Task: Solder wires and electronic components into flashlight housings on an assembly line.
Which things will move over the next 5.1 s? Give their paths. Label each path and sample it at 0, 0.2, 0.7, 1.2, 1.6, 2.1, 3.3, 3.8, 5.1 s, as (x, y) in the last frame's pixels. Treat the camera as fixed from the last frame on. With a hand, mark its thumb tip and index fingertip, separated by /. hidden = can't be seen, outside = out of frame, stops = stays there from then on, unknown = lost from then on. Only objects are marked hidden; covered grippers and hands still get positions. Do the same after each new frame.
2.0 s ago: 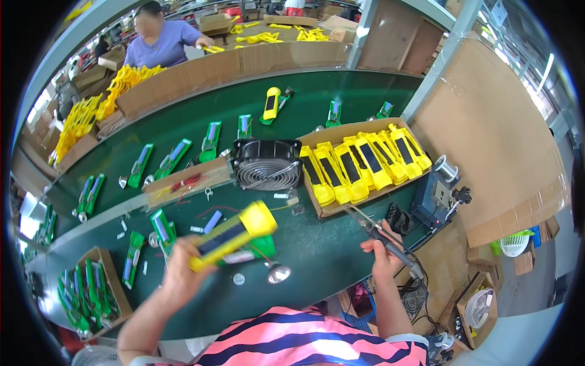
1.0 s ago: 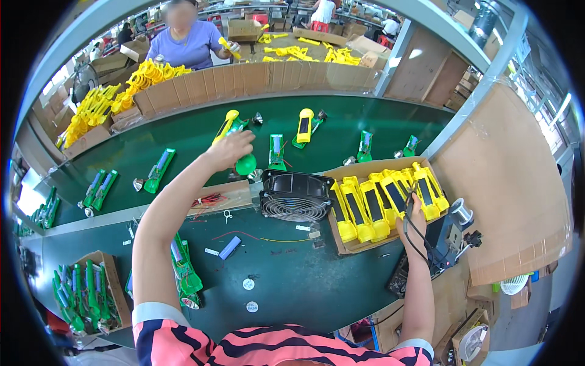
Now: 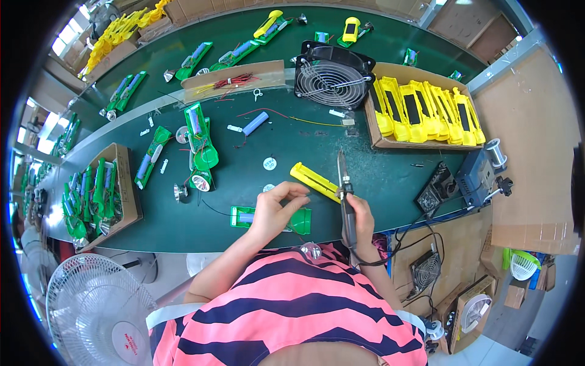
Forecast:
soldering iron: (346, 203) (328, 210) (338, 194) (332, 193) (335, 194) (349, 206) (329, 202) (351, 191) (320, 208)
yellow flashlight shell with solar panel: (317, 182) (300, 199) (294, 198) (292, 199) (294, 199) (299, 199) (277, 196) stops
left hand: (304, 204)/(303, 192) (283, 196)/(282, 192) (263, 199)/(266, 198) (260, 199)/(264, 197) (260, 200)/(263, 199) (262, 200)/(266, 197) (285, 207)/(288, 204) (284, 202)/(285, 201) (288, 208)/(284, 197)
right hand: (344, 210)/(349, 195) (326, 214)/(325, 199) (328, 193)/(326, 190) (318, 193)/(316, 191) (319, 196)/(318, 191) (332, 216)/(342, 196) (317, 212)/(323, 188) (338, 193)/(338, 187) (303, 236)/(318, 196)

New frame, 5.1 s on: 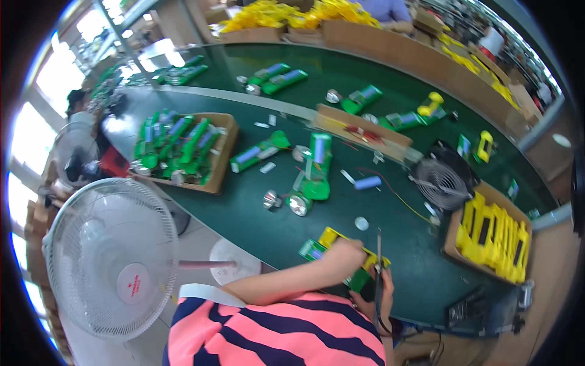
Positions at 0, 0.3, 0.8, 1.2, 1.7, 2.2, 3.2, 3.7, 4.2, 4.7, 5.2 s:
soldering iron: (378, 279) (387, 274) (391, 271) (395, 309) (394, 305) (392, 304) (407, 307) (415, 308) (400, 309) (397, 307) (395, 306)
yellow flashlight shell with solar panel: (355, 249) (364, 245) (366, 241) stops
green flashlight housing with battery: (334, 264) (334, 264) (350, 257) stops
left hand: (355, 266)/(357, 256) (358, 263)/(359, 247) (352, 267)/(357, 264) (348, 267)/(349, 263) (349, 262)/(349, 260) (349, 262)/(350, 261) (348, 267)/(352, 262) (349, 263)/(350, 260) (340, 274)/(355, 265) (342, 275)/(352, 268) unknown
right hand: (350, 293)/(383, 269) (363, 287)/(388, 258) (367, 282)/(387, 254) (385, 301)/(391, 296) (385, 300)/(393, 293) (385, 298)/(391, 292) (400, 300)/(405, 296) (403, 299)/(409, 295) (393, 305)/(398, 299) (389, 300)/(396, 295) (386, 297)/(390, 294)

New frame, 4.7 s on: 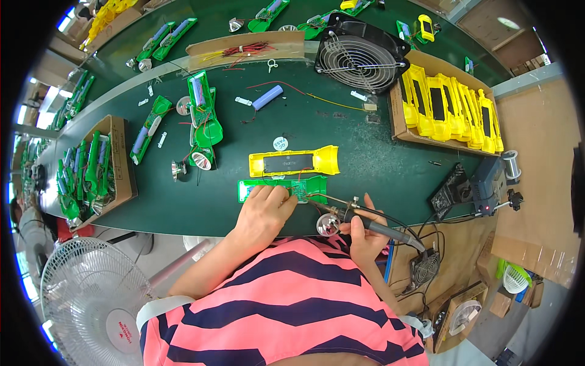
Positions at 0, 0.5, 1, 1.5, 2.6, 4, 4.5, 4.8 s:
soldering iron: (367, 223) (365, 222) (367, 221) (402, 226) (461, 121) (374, 198) (362, 204) (364, 197)
yellow flashlight shell with solar panel: (293, 162) (293, 162) (293, 162) (286, 155) outside outside stops
green flashlight housing with battery: (283, 189) (283, 189) (283, 189) (283, 189) outside (289, 0) stops
yellow flashlight shell with solar panel: hidden hidden hidden hidden (472, 106) (336, 169) (337, 166) (336, 163)
green flashlight housing with battery: (268, 15) (268, 15) (268, 15) (268, 15) (268, 15) (280, 198) (282, 205) (282, 205)
right hand: (354, 218)/(359, 210) (349, 216)/(352, 210) (353, 217)/(358, 208) (390, 217)/(398, 207) (445, 133)/(470, 109) (366, 191)/(377, 180) (357, 202)/(361, 187) (356, 196)/(362, 186)

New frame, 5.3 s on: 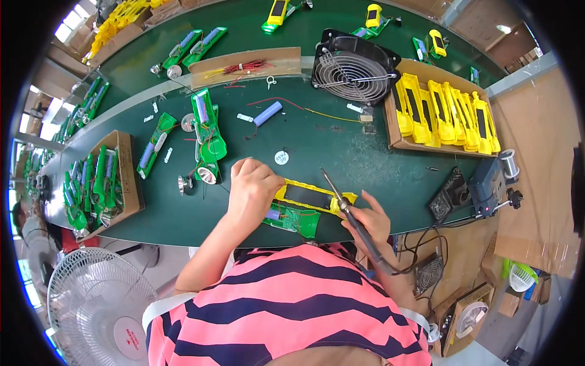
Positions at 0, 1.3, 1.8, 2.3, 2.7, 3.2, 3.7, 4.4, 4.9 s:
soldering iron: (355, 221) (369, 214) (364, 212) (364, 211) (354, 203) (375, 208) (368, 197) (334, 214) (332, 208)
yellow flashlight shell with solar panel: (311, 197) (313, 199) (312, 199) (314, 198) (303, 193) (293, 191) (293, 192) (292, 190) (298, 185)
left hand: (277, 187)/(279, 184) (274, 190)/(277, 191) (274, 189)/(276, 190) (300, 221)/(306, 214) (309, 217)/(314, 211) (300, 198)/(302, 198) (299, 198)/(302, 196) (298, 196)/(299, 196) (286, 201)/(281, 194)
right hand: (342, 220)/(345, 207) (355, 214)/(362, 200) (345, 223)/(362, 201) (345, 222)/(361, 200) (336, 213)/(344, 190) (363, 208)/(365, 197) (351, 198)/(352, 191) (316, 235)/(333, 204) (315, 233)/(334, 197)

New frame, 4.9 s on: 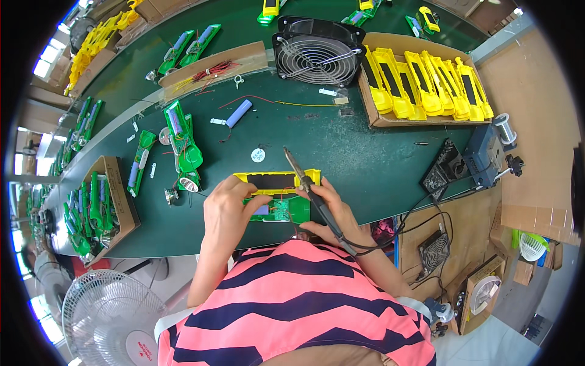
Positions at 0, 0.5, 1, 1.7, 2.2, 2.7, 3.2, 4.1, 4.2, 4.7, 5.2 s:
soldering iron: (315, 199) (336, 210) (353, 222) (358, 220) (364, 224) (363, 223) (359, 218) (359, 215) (358, 214) (352, 211) (364, 210)
left hand: (265, 199)/(259, 192) (277, 209)/(275, 206) (276, 208)/(274, 205) (276, 208)/(274, 205) (275, 207)/(274, 203) (274, 208)/(268, 199) (262, 224)/(272, 207) (270, 224)/(278, 209) (271, 221)/(278, 206) stops
right hand: (302, 227)/(315, 187) (320, 214)/(326, 199) (339, 219)/(342, 209) (344, 218)/(347, 207) (349, 220)/(352, 210) (348, 220)/(351, 209) (345, 219)/(346, 207) (344, 216)/(347, 206) (341, 213)/(344, 203) (340, 208)/(341, 200) (353, 208)/(354, 198)

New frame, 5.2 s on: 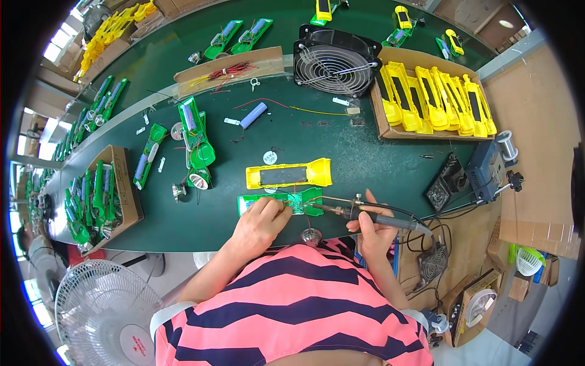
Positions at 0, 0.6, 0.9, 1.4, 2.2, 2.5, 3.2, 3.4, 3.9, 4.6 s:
soldering iron: (370, 217) (406, 225) (436, 193) (458, 110) (450, 107) (468, 146) (361, 201) (356, 200) (356, 204) (357, 205)
yellow flashlight shell with solar panel: (289, 175) (287, 180) (291, 185) (200, 4) (213, 15) (219, 19) stops
green flashlight housing with battery: (282, 203) (282, 203) (298, 198) (212, 10) (225, 26) stops
yellow flashlight shell with solar panel: hidden hidden hidden (454, 89) (446, 93) (421, 111) (326, 174) (321, 173) (313, 190) (310, 190)
green flashlight housing with battery: (223, 38) (223, 38) (223, 38) (223, 38) (214, 33) (226, 151) (276, 209) stops
left hand: (280, 221)/(287, 210) (247, 190)/(251, 175) (269, 215)/(258, 201) (208, 21)/(191, 18) (230, 19)/outside (203, 133)/(183, 117) (306, 202)/(310, 181) (302, 195)/(304, 186) (314, 208)/(320, 195) (276, 186)/(279, 184)
right hand: (359, 215)/(360, 205) (390, 218)/(397, 206) (425, 187)/(434, 175) (441, 118)/(461, 95) (442, 114)/(453, 90) (442, 145)/(454, 124) (354, 200)/(362, 187) (348, 201)/(354, 188) (340, 209)/(354, 191) (339, 203)/(346, 193)

